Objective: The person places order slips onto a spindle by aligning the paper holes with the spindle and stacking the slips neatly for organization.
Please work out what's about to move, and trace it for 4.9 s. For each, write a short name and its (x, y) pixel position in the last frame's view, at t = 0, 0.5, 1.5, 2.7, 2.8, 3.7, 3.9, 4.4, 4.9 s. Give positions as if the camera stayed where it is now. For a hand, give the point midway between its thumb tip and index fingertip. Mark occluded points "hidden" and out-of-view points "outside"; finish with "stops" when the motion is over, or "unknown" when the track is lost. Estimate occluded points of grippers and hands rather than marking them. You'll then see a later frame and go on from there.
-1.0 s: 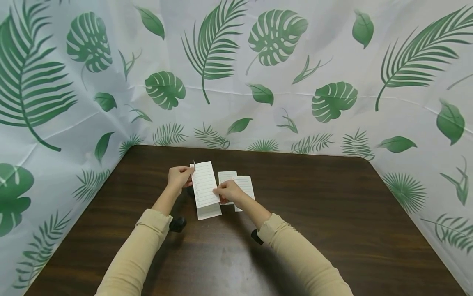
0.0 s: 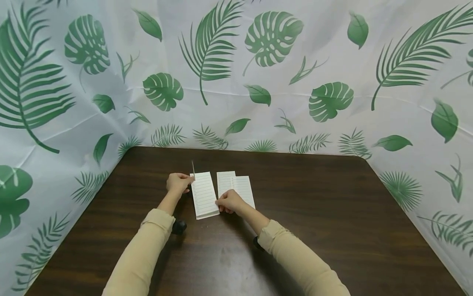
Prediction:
right hand: (225, 205) (225, 207) (229, 210) (235, 199) (238, 199) (257, 193) (257, 195) (256, 194) (258, 188)

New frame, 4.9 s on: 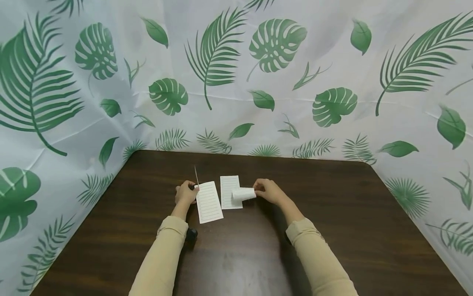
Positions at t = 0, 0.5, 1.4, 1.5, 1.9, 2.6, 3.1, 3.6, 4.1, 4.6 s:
white lined order slip: (244, 194) (235, 189) (244, 185) (245, 182) (247, 179) (256, 188) (255, 185) (253, 181) (257, 178) (253, 177)
right hand: (262, 193) (255, 187) (257, 187) (258, 184) (260, 177) (273, 194) (271, 192) (271, 189) stops

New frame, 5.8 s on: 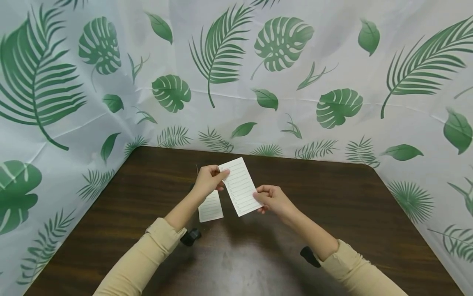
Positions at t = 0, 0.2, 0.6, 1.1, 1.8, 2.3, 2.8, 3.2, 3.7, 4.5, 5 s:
white lined order slip: (241, 187) (238, 185) (231, 182) (221, 175) (207, 170) (207, 175) (206, 175) (206, 176) (206, 176) (207, 184) (208, 194)
left hand: (234, 175) (232, 173) (225, 166) (216, 162) (203, 156) (203, 161) (203, 162) (204, 162) (204, 162) (204, 171) (204, 179)
right hand: (261, 196) (257, 197) (252, 193) (242, 187) (226, 181) (226, 184) (225, 186) (224, 187) (223, 190) (225, 195) (225, 203)

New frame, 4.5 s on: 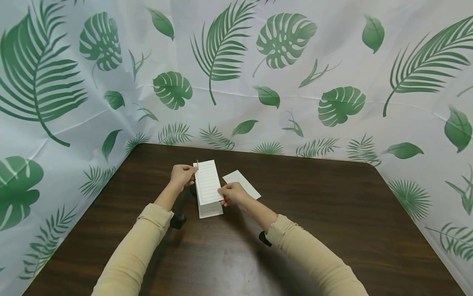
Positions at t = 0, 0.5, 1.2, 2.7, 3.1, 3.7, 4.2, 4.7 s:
white lined order slip: (208, 182) (209, 192) (209, 196) stops
left hand: (205, 169) (205, 177) (206, 183) stops
right hand: (226, 192) (227, 201) (227, 206) (232, 203) (244, 190) (260, 183) (257, 190) (260, 189)

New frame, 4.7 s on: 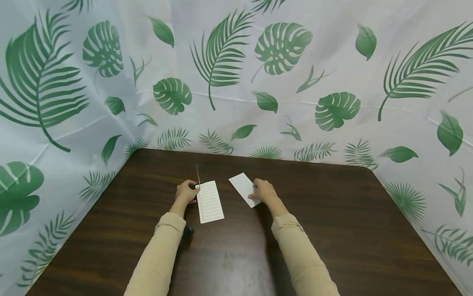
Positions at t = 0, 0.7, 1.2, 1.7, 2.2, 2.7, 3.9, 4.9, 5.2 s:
white lined order slip: (245, 190) (245, 191) (247, 191) (252, 191) (254, 185) (251, 186) (246, 185) (230, 187) (229, 182)
left hand: (205, 187) (206, 187) (206, 187) (206, 186) (206, 186) (201, 185) (209, 187) (227, 177) (225, 173)
right hand: (259, 192) (262, 190) (263, 193) (271, 193) (270, 192) (267, 195) (260, 196) (246, 197) (245, 190)

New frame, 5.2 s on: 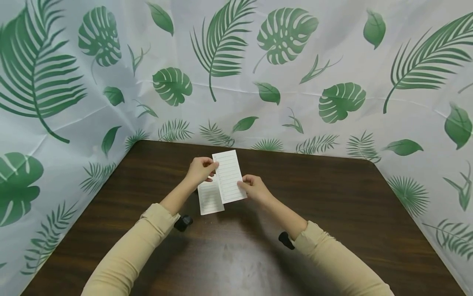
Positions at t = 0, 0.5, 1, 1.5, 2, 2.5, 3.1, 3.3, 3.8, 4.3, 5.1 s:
white lined order slip: (229, 176) (223, 170) (215, 165) (209, 166) (208, 168) (210, 168) (209, 169) (209, 169) (208, 169) (208, 169) (208, 175)
left hand: (226, 166) (216, 154) (212, 151) (206, 151) (205, 154) (206, 154) (207, 154) (206, 154) (207, 154) (206, 154) (206, 162)
right hand: (246, 184) (240, 177) (232, 173) (226, 174) (225, 175) (225, 175) (225, 176) (225, 177) (225, 177) (225, 177) (225, 184)

